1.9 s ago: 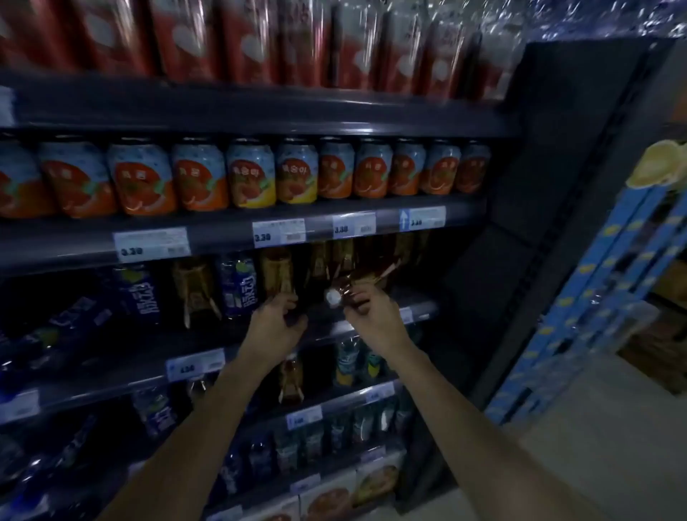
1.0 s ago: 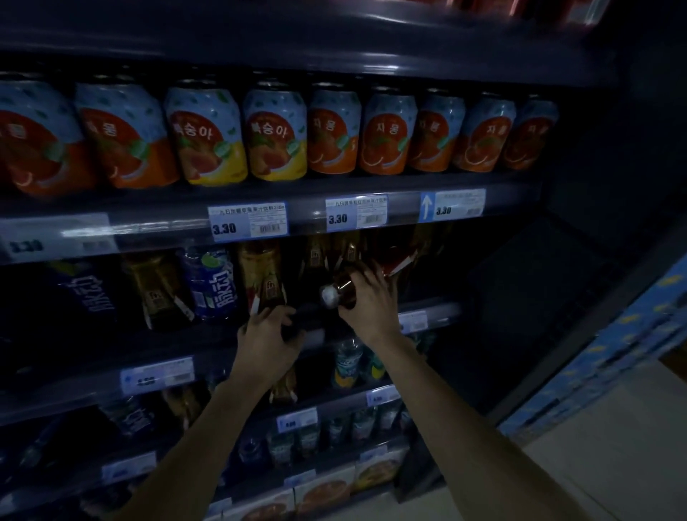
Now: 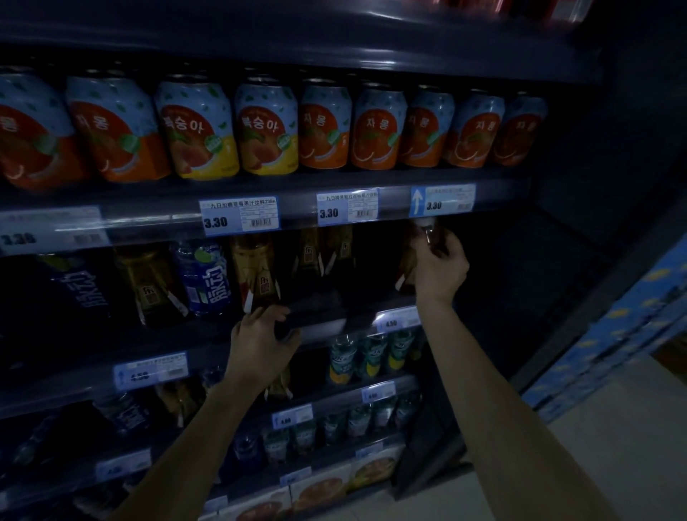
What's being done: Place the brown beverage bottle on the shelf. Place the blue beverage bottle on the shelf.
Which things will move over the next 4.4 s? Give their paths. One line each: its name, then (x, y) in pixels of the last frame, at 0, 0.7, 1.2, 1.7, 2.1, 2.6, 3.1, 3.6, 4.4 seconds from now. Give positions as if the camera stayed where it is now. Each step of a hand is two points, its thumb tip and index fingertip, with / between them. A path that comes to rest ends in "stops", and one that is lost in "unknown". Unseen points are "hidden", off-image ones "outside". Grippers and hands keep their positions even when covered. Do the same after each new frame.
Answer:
brown beverage bottle: (423, 251) (418, 251) (391, 251) (381, 246) (379, 246) (375, 244) (375, 244) hidden hidden
left hand: (299, 331)/(291, 311) (296, 332)/(286, 311) (292, 336)/(284, 311) (291, 337)/(284, 314) (286, 334)/(278, 308) (222, 331)/(211, 309) (74, 370)/(58, 349) outside outside
right hand: (417, 231)/(428, 227) (397, 265)/(430, 253) (373, 273)/(402, 258) (370, 259)/(380, 251) (365, 260)/(387, 251) (319, 272)/(337, 267) (183, 299)/(217, 274) outside/(7, 319) outside

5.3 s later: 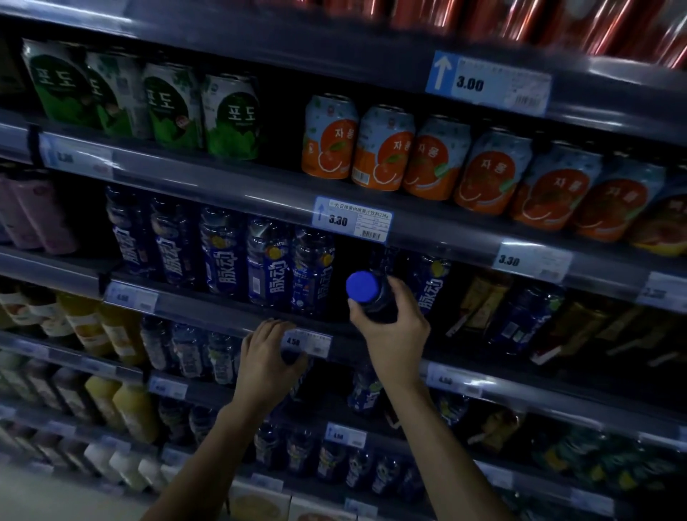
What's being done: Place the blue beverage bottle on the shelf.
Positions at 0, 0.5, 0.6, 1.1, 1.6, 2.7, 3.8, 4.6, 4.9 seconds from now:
blue beverage bottle: (376, 292) (387, 282) (389, 282) (388, 286) (383, 280) (382, 275) (376, 281) stops
left hand: (305, 351)/(294, 324) (305, 351)/(294, 324) (306, 351)/(294, 324) (311, 355)/(299, 328) (332, 354)/(323, 325) (331, 355)/(322, 324) (398, 404)/(380, 372) (372, 454)/(355, 433) (333, 447)/(318, 427)
right hand: (351, 302)/(381, 278) (377, 266)/(401, 260) (381, 262)/(406, 257) (372, 290)/(411, 274) (363, 295)/(397, 291) (366, 298)/(398, 289) (466, 418)/(482, 400) (430, 463)/(443, 445) (389, 445)/(400, 430)

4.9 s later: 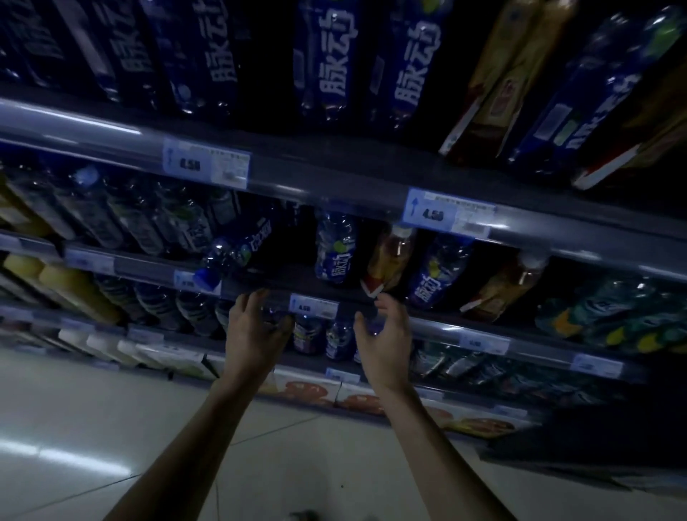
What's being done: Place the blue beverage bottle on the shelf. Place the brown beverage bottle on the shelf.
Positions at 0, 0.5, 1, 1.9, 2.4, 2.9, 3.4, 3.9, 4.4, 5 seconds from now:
blue beverage bottle with lime label: (240, 245) (240, 245) (231, 244) (219, 238) (243, 223) (257, 227) (282, 223) (287, 233) stops
left hand: (289, 317)/(271, 296) (255, 301)/(237, 283) (225, 282)/(199, 276) (215, 222)/(186, 203) (260, 216)/(229, 194) (265, 261)/(246, 242) (284, 253)/(267, 233) (289, 267)/(265, 244) (365, 299)/(347, 272) (399, 288)/(365, 261)
right hand: (359, 314)/(375, 297) (320, 301)/(337, 284) (314, 301)/(330, 284) (317, 306)/(331, 286) (318, 310)/(332, 288) (318, 310)/(331, 288) (318, 310)/(330, 287) (320, 308)/(331, 286) (399, 319)/(415, 301) (487, 318)/(518, 306)

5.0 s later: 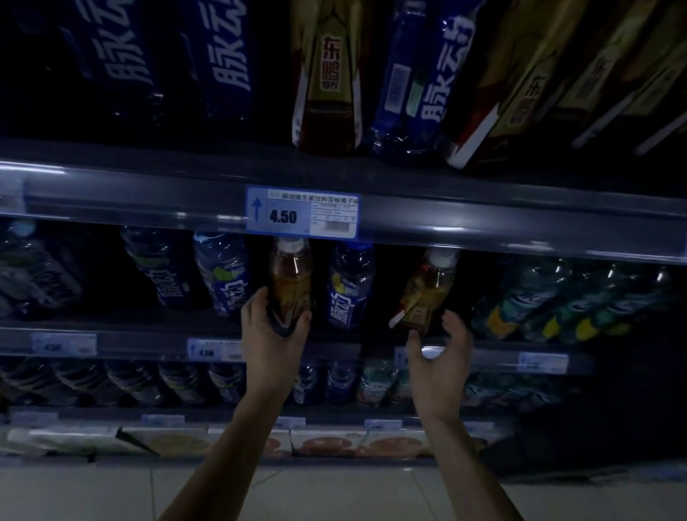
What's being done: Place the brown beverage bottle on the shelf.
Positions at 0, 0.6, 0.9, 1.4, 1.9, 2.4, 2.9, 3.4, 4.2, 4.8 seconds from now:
brown beverage bottle: (290, 281) (292, 281) (293, 278) (290, 290) (338, 309) (425, 307) outside outside (656, 75) (662, 89)
brown beverage bottle: (426, 291) (426, 290) (426, 288) (437, 293) (471, 323) (586, 326) outside outside outside outside
left hand: (307, 312)/(265, 287) (317, 304)/(276, 285) (318, 293)/(282, 284) (315, 313)/(278, 285) (365, 353)/(320, 309) (452, 369)/(390, 306) outside/(599, 135) outside/(657, 69) outside/(570, 67) (661, 152)/(584, 103)
right hand: (413, 331)/(443, 312) (392, 310)/(434, 299) (394, 307)/(430, 301) (399, 313)/(433, 307) (427, 358)/(474, 338) (513, 365)/(572, 342) outside outside outside outside

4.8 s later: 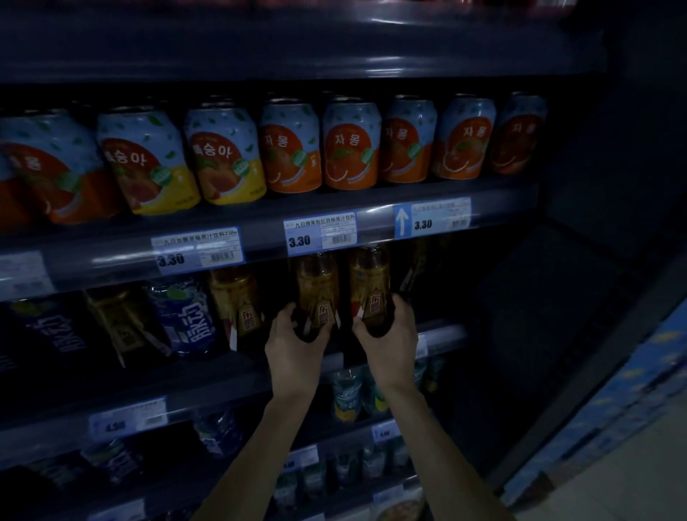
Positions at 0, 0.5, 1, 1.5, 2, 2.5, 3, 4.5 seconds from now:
brown beverage bottle: (319, 293) (380, 285) (416, 280) stops
brown beverage bottle: (370, 287) (421, 275) (456, 269) stops
left hand: (330, 323)/(292, 301) (388, 314)/(355, 292) (425, 307)/(391, 285) (428, 306)/(393, 285) (411, 304)/(382, 287) (286, 339)/(271, 322) (123, 365)/(96, 353) (157, 340)/(104, 332)
right hand: (355, 316)/(387, 291) (406, 301)/(420, 287) (440, 295)/(458, 279) (441, 295)/(453, 282) (435, 306)/(460, 288) (325, 330)/(343, 313) (224, 338)/(259, 315) (221, 333)/(262, 310)

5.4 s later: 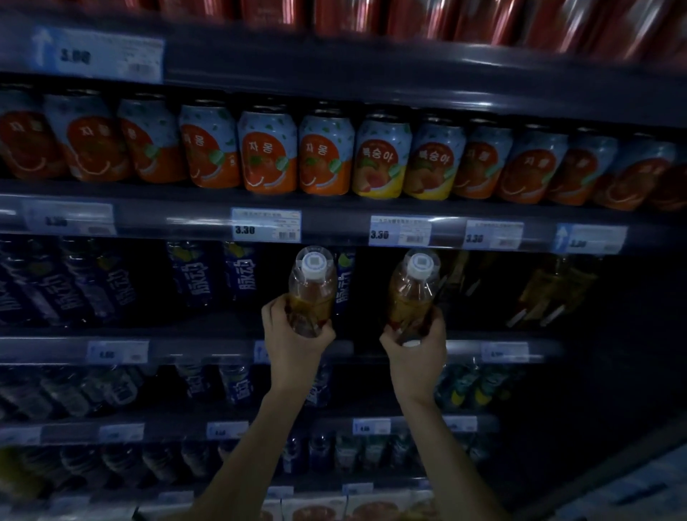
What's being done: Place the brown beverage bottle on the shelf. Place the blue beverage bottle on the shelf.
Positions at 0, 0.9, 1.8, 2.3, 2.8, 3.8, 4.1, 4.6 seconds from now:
brown beverage bottle: (311, 292) (424, 287) (429, 281) (430, 282) (438, 283) stops
brown beverage bottle: (412, 295) (496, 300) (474, 284) (473, 285) (474, 285) stops
left hand: (330, 322)/(294, 296) (440, 316)/(404, 289) (445, 299)/(401, 276) (437, 311)/(401, 289) (447, 313)/(411, 293) (441, 313)/(415, 296) (413, 312)/(391, 297) (316, 318)/(297, 302)
right hand: (385, 327)/(417, 308) (474, 332)/(504, 316) (455, 303)/(486, 291) (456, 313)/(488, 304) (459, 312)/(492, 302) (460, 314)/(484, 303) (461, 315)/(483, 301) (384, 312)/(400, 298)

